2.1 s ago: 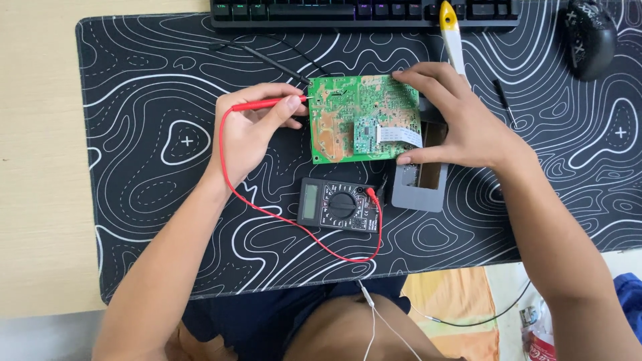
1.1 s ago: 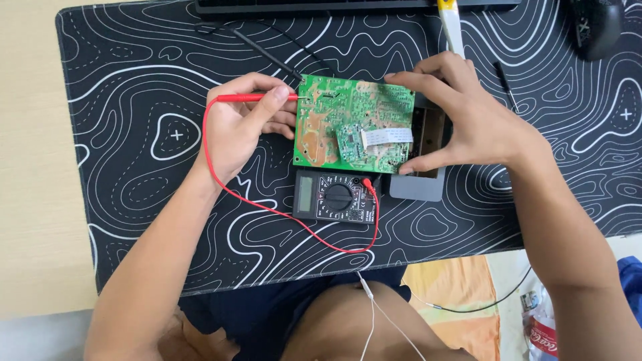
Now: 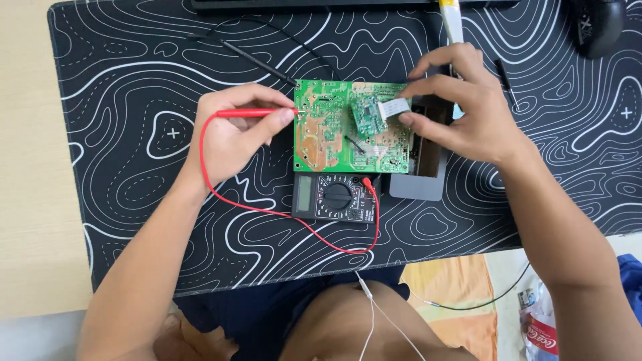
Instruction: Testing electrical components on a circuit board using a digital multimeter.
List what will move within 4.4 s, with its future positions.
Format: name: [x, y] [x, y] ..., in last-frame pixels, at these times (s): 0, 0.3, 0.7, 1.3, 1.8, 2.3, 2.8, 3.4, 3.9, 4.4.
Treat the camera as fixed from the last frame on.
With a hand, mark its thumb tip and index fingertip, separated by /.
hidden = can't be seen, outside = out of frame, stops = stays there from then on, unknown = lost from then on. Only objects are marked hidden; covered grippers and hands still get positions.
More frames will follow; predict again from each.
red multimeter probe: [257, 112] [268, 122] [267, 120] [277, 133] [275, 129] [266, 120] [266, 117] [264, 115] [258, 115] [253, 112]
left hand: [291, 113]/[292, 110] [301, 124]/[307, 114] [300, 122]/[306, 113] [306, 129]/[310, 117] [306, 127]/[308, 114] [297, 121]/[303, 112] [297, 122]/[301, 110] [298, 120]/[303, 114] [294, 118]/[295, 114] [290, 115]/[288, 116]
right hand: [403, 117]/[403, 97] [397, 158]/[392, 79] [395, 178]/[385, 78] [396, 181]/[385, 81] [395, 180]/[383, 80] stops

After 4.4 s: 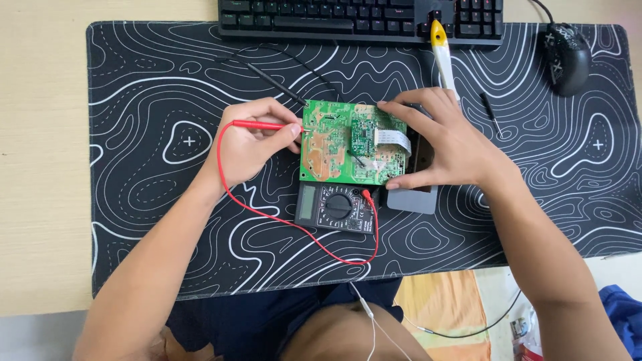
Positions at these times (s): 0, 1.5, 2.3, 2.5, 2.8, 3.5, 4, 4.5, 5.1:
red multimeter probe: [267, 125] [264, 118] [268, 118] [273, 120] [274, 120] [272, 121] [260, 119] [266, 133] [309, 184]
left hand: [299, 129]/[298, 130] [296, 125]/[299, 121] [301, 122]/[305, 121] [305, 125]/[308, 121] [305, 125]/[308, 121] [305, 127]/[307, 124] [295, 123]/[295, 123] [294, 128]/[294, 127] [328, 167]/[329, 165]

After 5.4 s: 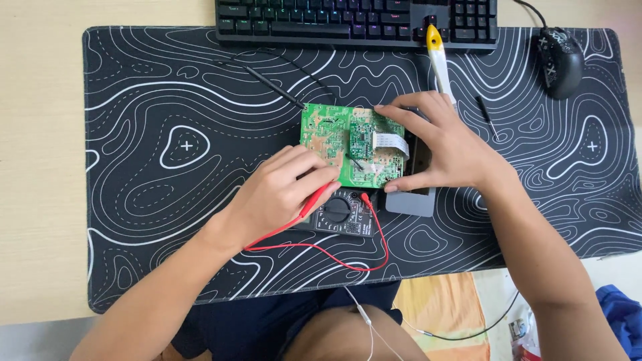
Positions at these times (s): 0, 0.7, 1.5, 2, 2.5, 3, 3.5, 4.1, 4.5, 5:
red multimeter probe: [315, 198] [316, 186] [336, 177] [306, 161] [287, 153] [295, 146] [317, 147] [327, 148] [327, 140] [311, 144]
left hand: [336, 179]/[333, 180] [329, 182]/[318, 187] [351, 174]/[345, 171] [324, 164]/[320, 160] [301, 170]/[295, 172] [309, 165]/[305, 167] [318, 167]/[311, 163] [322, 169]/[319, 167] [324, 166]/[317, 161] [318, 153]/[322, 148]

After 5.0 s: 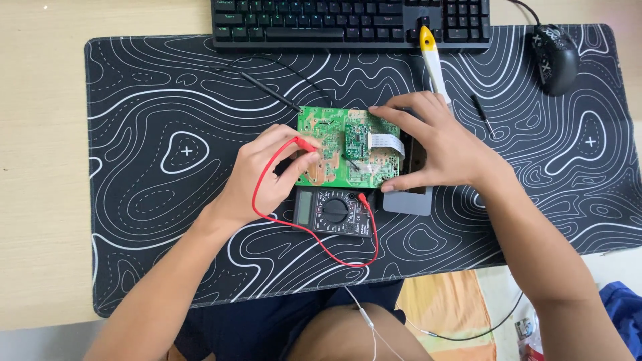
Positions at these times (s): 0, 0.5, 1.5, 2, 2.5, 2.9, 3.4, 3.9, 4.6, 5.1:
red multimeter probe: [307, 146] [306, 144] [314, 153] [305, 142] [356, 170] [351, 156] [361, 160] [354, 164] [361, 157] [361, 160]
left hand: [314, 156]/[318, 150] [313, 153]/[318, 154] [320, 162]/[325, 163] [312, 149]/[318, 141] [341, 162]/[342, 155] [320, 154]/[311, 141] [298, 137]/[297, 162] [296, 136]/[299, 160] [298, 136]/[301, 160] [298, 130]/[276, 164]
right hand: [386, 193]/[372, 111] [386, 193]/[372, 111] [385, 193]/[371, 111] [387, 195]/[371, 111] [344, 191]/[343, 162] [337, 159]/[335, 152] [349, 159]/[346, 153] [346, 164]/[340, 157] [350, 157]/[344, 150] [351, 160]/[343, 149]

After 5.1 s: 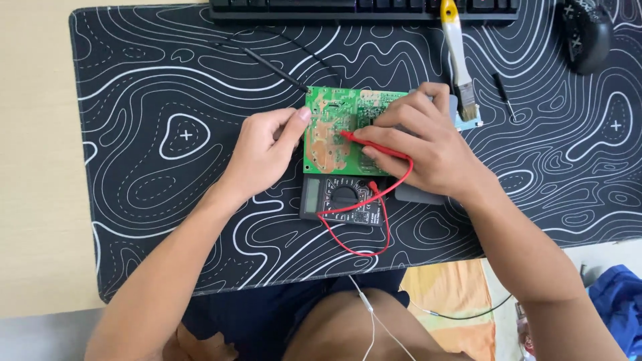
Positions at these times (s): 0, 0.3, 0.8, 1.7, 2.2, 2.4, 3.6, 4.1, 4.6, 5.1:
red multimeter probe: [375, 145] [377, 145] [377, 142] [384, 142] [391, 141] [393, 141] [454, 116] [463, 95] [430, 104] [432, 112]
small green circuit board with ribbon cable: [368, 119] [368, 119] [368, 119] [368, 119] [368, 119] [368, 119] [368, 119] [376, 118] [348, 130] [347, 130]
left hand: [306, 111]/[282, 148] [327, 108]/[287, 146] [329, 112]/[297, 145] [330, 110]/[293, 144] [322, 113]/[307, 143] [322, 113]/[306, 143] [337, 114]/[297, 144] [393, 136]/[391, 98] [365, 144]/[355, 115] [364, 147]/[353, 109]
right hand: [364, 145]/[356, 133] [364, 142]/[355, 134] [368, 145]/[356, 131] [371, 138]/[362, 131] [375, 138]/[370, 136] [376, 137]/[372, 137] [442, 98]/[433, 119] [458, 77]/[441, 95] [419, 95]/[408, 102] [414, 103]/[410, 109]

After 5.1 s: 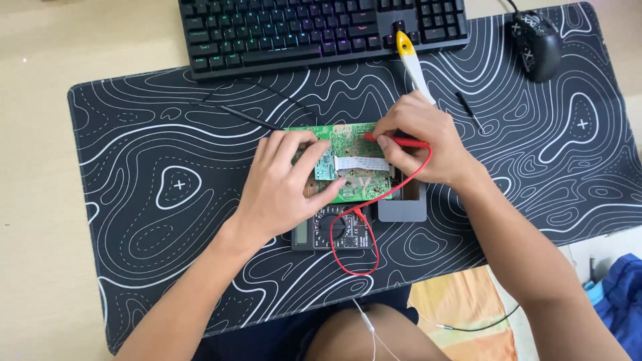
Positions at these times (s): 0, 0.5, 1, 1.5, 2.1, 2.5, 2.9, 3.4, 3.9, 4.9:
red multimeter probe: [397, 141] [399, 143] [403, 141] [408, 141] [410, 140] [407, 142] [397, 146] [400, 146] [406, 146] [408, 145]

